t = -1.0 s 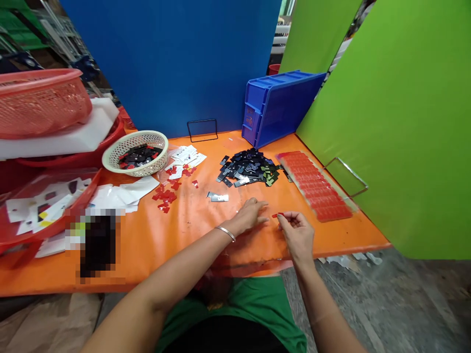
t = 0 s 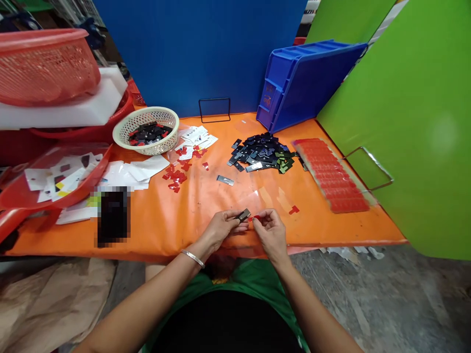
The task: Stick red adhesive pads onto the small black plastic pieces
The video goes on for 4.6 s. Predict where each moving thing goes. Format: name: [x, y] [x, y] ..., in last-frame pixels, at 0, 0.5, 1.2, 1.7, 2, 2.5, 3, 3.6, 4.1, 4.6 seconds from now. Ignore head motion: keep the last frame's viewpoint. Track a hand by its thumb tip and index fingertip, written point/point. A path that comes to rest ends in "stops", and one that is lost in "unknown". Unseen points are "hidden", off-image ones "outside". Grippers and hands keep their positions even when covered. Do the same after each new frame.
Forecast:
red adhesive pad: [255, 219] [243, 219] [242, 219] [242, 219] [244, 217] [243, 216] [243, 215] [241, 213] [238, 208] hidden
left hand: [245, 222]/[248, 215] [243, 223]/[248, 215] [242, 224]/[248, 215] [242, 224]/[248, 215] [244, 220]/[248, 216] [242, 219]/[247, 216] [245, 218]/[246, 216] [244, 217]/[243, 214] [237, 209]/[239, 205] unknown
right hand: [254, 217]/[260, 217] [244, 218]/[250, 218] [244, 218]/[249, 218] [244, 218]/[249, 218] [244, 218]/[248, 218] [248, 214]/[249, 217] [247, 213]/[249, 216] [245, 211]/[256, 205] [252, 204]/[249, 213] [275, 206]/[273, 207]

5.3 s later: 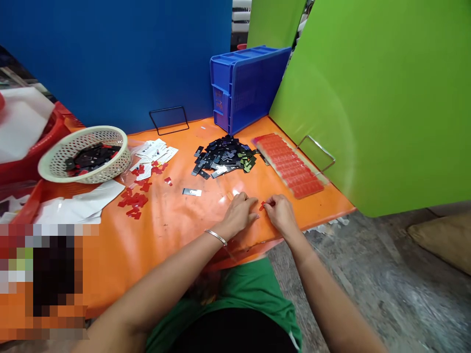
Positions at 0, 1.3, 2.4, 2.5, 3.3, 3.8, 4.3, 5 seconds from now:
red adhesive pad: [262, 206] [273, 203] [226, 225] [224, 226] [222, 226] stops
small black plastic piece: [192, 192] [192, 192] [220, 224] stops
left hand: [258, 215]/[258, 204] [260, 218]/[262, 202] [226, 232]/[227, 225] [226, 234]/[227, 227] [224, 236]/[228, 226] [225, 234]/[228, 227] [226, 228]/[227, 227] [224, 228]/[227, 228]
right hand: [267, 203]/[266, 206] [274, 203]/[277, 204] [223, 225]/[231, 222] [222, 226]/[229, 223] [220, 227]/[227, 226] [219, 227]/[226, 226] [223, 226]/[225, 227] [224, 221]/[227, 222]

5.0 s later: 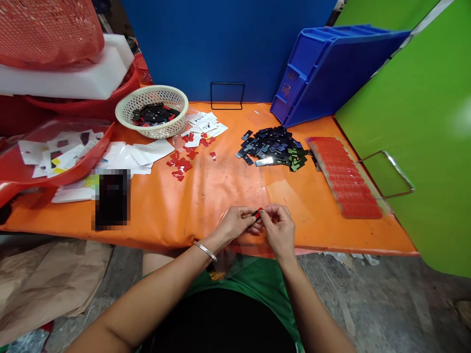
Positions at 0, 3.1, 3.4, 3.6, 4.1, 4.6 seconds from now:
right hand: [264, 210]/[265, 212] [257, 200]/[253, 203] [260, 201]/[255, 203] [283, 194]/[277, 195] [326, 177]/[329, 173] [332, 171]/[327, 165]

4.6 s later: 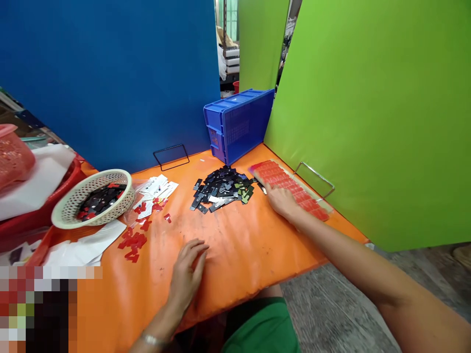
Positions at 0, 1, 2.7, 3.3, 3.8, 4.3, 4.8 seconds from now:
pile of black plastic pieces: [222, 188] [222, 188] [226, 198] [222, 199] [218, 207] stops
small white scrap: [202, 161] [202, 161] [202, 161] [202, 161] [202, 161] [202, 173] hidden
left hand: [204, 253]/[208, 248] [269, 192]/[266, 186] [225, 169]/[225, 173] [220, 176]/[219, 176] [211, 184]/[211, 184] [204, 173]/[201, 172] [116, 210]/[112, 205]
right hand: [274, 194]/[269, 189] [290, 185]/[283, 177] [230, 170]/[232, 171] [226, 177]/[227, 178] [218, 187]/[219, 188] [219, 186]/[220, 186] [227, 195]/[229, 191]

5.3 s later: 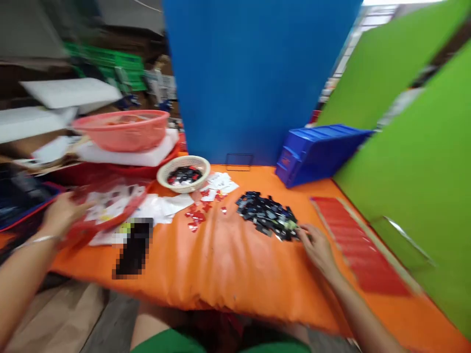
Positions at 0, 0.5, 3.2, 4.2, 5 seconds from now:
single sheet of red adhesive pads: hidden [355, 239] [246, 279] stops
right hand: [301, 232]/[297, 230] [345, 259]/[356, 263] [230, 218]/[227, 214] unknown

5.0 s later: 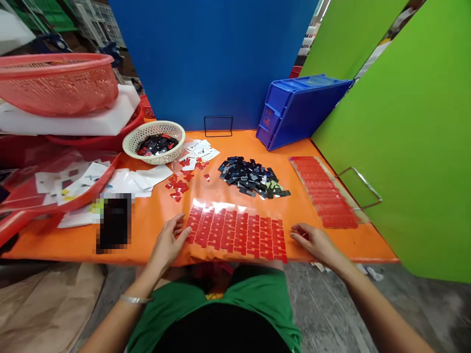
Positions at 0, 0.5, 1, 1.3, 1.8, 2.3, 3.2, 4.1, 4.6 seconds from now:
single sheet of red adhesive pads: [235, 232] [240, 230] [225, 211] [259, 200] [294, 153] [268, 212] [269, 208] [267, 213] [267, 213]
left hand: [188, 226]/[184, 215] [201, 223]/[198, 221] [176, 213]/[172, 208] [210, 219]/[206, 214] [218, 215]/[219, 215] [228, 241]/[231, 240] [250, 242]/[254, 225] [238, 199]/[239, 199] [225, 176]/[226, 177]
right hand: [291, 233]/[290, 232] [283, 235]/[285, 226] [271, 232]/[268, 228] [310, 199]/[309, 213] [310, 205]/[304, 188] [295, 252]/[278, 244] [261, 227]/[258, 227] [267, 225]/[272, 227] [267, 224]/[271, 226]

